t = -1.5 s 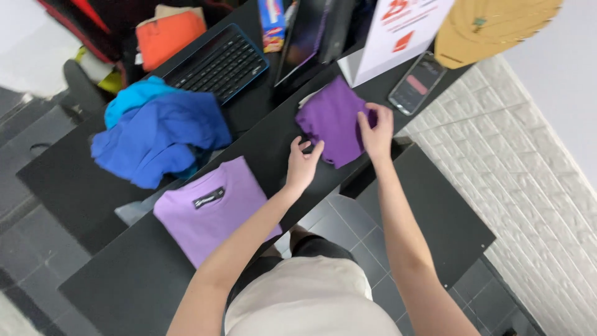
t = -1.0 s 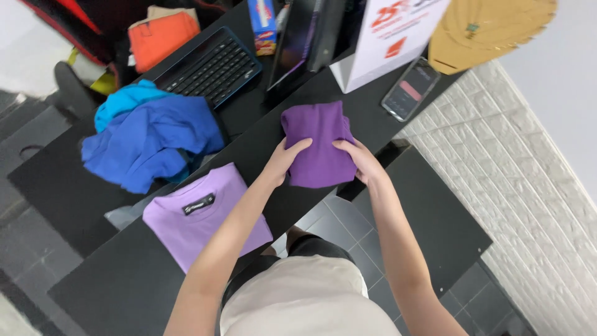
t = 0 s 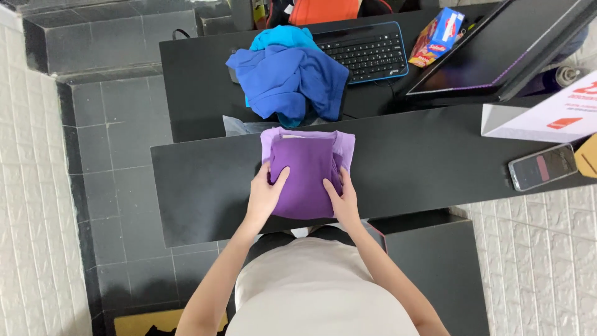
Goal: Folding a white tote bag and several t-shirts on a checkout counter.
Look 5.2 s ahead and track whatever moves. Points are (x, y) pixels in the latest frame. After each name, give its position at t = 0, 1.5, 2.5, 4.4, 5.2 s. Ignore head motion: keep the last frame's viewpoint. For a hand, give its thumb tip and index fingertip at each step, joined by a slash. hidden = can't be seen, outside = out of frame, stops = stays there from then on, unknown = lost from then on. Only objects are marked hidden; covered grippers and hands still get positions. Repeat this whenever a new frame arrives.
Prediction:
dark purple folded t-shirt: (304, 176) (448, 155) (450, 160) stops
royal blue t-shirt: (289, 81) (289, 81) (269, 66) (536, 177) (275, 176)
left hand: (291, 168)/(279, 162) (378, 171)/(372, 163) (254, 147)/(232, 122) (368, 7)/outside (151, 140)/(164, 144)
right hand: (325, 179)/(340, 165) (447, 147)/(459, 135) (290, 42)/(285, 34) unknown

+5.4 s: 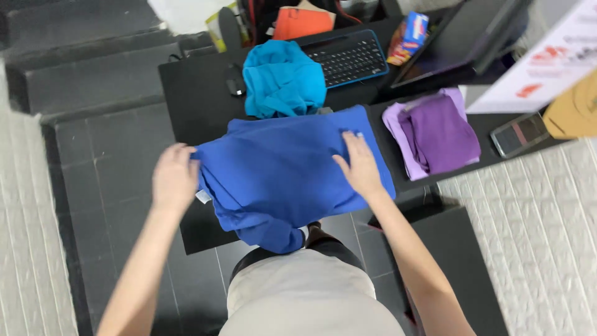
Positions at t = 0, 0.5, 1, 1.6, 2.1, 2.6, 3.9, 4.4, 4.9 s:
royal blue t-shirt: (285, 173) (294, 166) (291, 167) (301, 165) (303, 179) (297, 179) (298, 192) (297, 196) (293, 176)
left hand: (192, 163)/(193, 151) (222, 160)/(218, 139) (192, 164)/(177, 159) (248, 232)/(241, 227) (206, 241)/(205, 243) (224, 246)/(213, 258) (247, 275)/(246, 286) (225, 289)/(220, 286) (192, 219)/(193, 218)
right hand: (331, 157)/(339, 136) (356, 137)/(357, 118) (363, 131)/(365, 112) (384, 198)/(405, 198) (410, 195)/(415, 195) (410, 204)/(416, 206) (409, 214)/(412, 213) (431, 214)/(432, 202) (410, 165)/(408, 160)

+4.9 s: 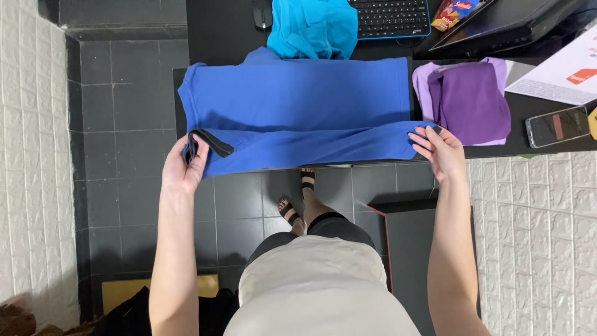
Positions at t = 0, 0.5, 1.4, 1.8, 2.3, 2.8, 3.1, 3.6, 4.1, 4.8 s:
royal blue t-shirt: (300, 114) (299, 108) (299, 113) (301, 112) (295, 108) (282, 110) (276, 108) (289, 104) (290, 98) (303, 100)
left hand: (189, 136)/(191, 136) (202, 155)/(187, 154) (197, 160)/(185, 157) (224, 116)/(226, 113) (203, 153)/(189, 157) (193, 161)/(189, 161) (189, 158)/(182, 164) (196, 165)/(191, 167) (267, 116)/(256, 91) (269, 68)/(271, 61)
right hand: (427, 129)/(426, 125) (397, 150)/(414, 149) (422, 159)/(426, 157) (392, 126)/(391, 116) (281, 110)/(276, 104) (200, 110)/(195, 93) (209, 100)/(199, 94) (271, 150)/(269, 155) (325, 107)/(327, 81) (341, 64)/(340, 57)

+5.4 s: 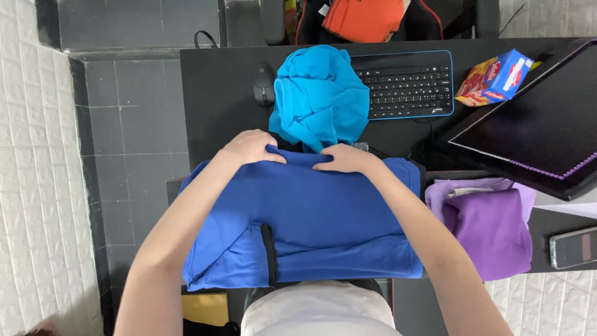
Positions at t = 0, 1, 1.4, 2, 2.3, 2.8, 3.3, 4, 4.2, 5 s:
royal blue t-shirt: (303, 219) (297, 227) (297, 230) (294, 243) (292, 236) (295, 239) (286, 247) (293, 238) (290, 241) (291, 225)
left hand: (286, 159)/(273, 153) (185, 196)/(182, 177) (201, 256)/(212, 245) (184, 208)/(166, 208) (180, 207)/(164, 211) (195, 279)/(184, 280) (189, 272)/(185, 279) (213, 207)/(210, 203) (253, 231)/(249, 208) (265, 233)/(260, 205)
right hand: (312, 164)/(317, 161) (417, 188)/(413, 181) (413, 224)/(409, 219) (405, 203)/(416, 197) (404, 196)/(409, 193) (235, 282)/(227, 274) (207, 272)/(198, 257) (258, 221)/(264, 201) (275, 224)/(281, 206) (391, 230)/(421, 240)

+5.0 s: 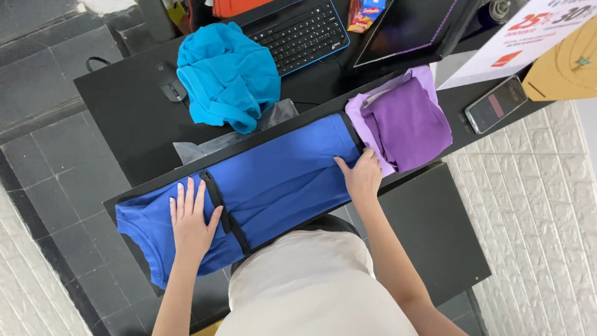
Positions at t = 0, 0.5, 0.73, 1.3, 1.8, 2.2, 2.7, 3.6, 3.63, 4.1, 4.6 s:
royal blue t-shirt: (247, 194) (245, 186) (219, 202) (218, 207) (216, 202) (215, 209) (240, 189) (249, 180) (249, 180) (269, 176) (313, 177)
left hand: (221, 206)/(204, 182) (233, 189)/(212, 167) (244, 164)/(248, 157) (230, 197)/(215, 182) (194, 267)/(169, 286) (190, 268)/(177, 274) (281, 229)/(285, 219) (241, 175)/(238, 152) (242, 175)/(237, 153) (234, 178)/(212, 169) (293, 187)/(282, 170)
right hand: (336, 159)/(363, 156) (331, 143)/(344, 129) (270, 186)/(260, 169) (252, 233)/(248, 199) (163, 206)/(146, 199) (139, 213)/(126, 206) (251, 122)/(235, 129) (273, 206)/(253, 196) (279, 203)/(257, 195) (301, 191)/(319, 174) (354, 178)/(359, 167)

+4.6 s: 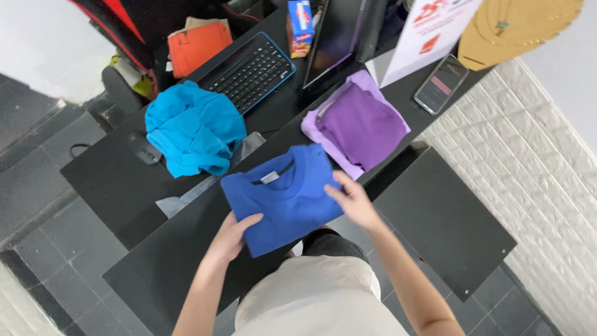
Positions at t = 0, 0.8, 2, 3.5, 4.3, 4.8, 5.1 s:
royal blue t-shirt: (283, 198) (365, 128) stops
turquoise polo shirt: (195, 129) (195, 129) (193, 129) (203, 228) (249, 305) (246, 219) (249, 218)
left hand: (264, 212)/(255, 199) (357, 143)/(330, 124) (218, 264)/(219, 254) (74, 331)/(49, 325) outside (185, 237)/(161, 232) (204, 241)/(196, 216)
right hand: (322, 188)/(324, 177) (393, 111)/(397, 88) (200, 167)/(197, 153) (262, 227)/(272, 213) (298, 276)/(283, 243) (259, 187)/(255, 169) (244, 223)/(229, 207)

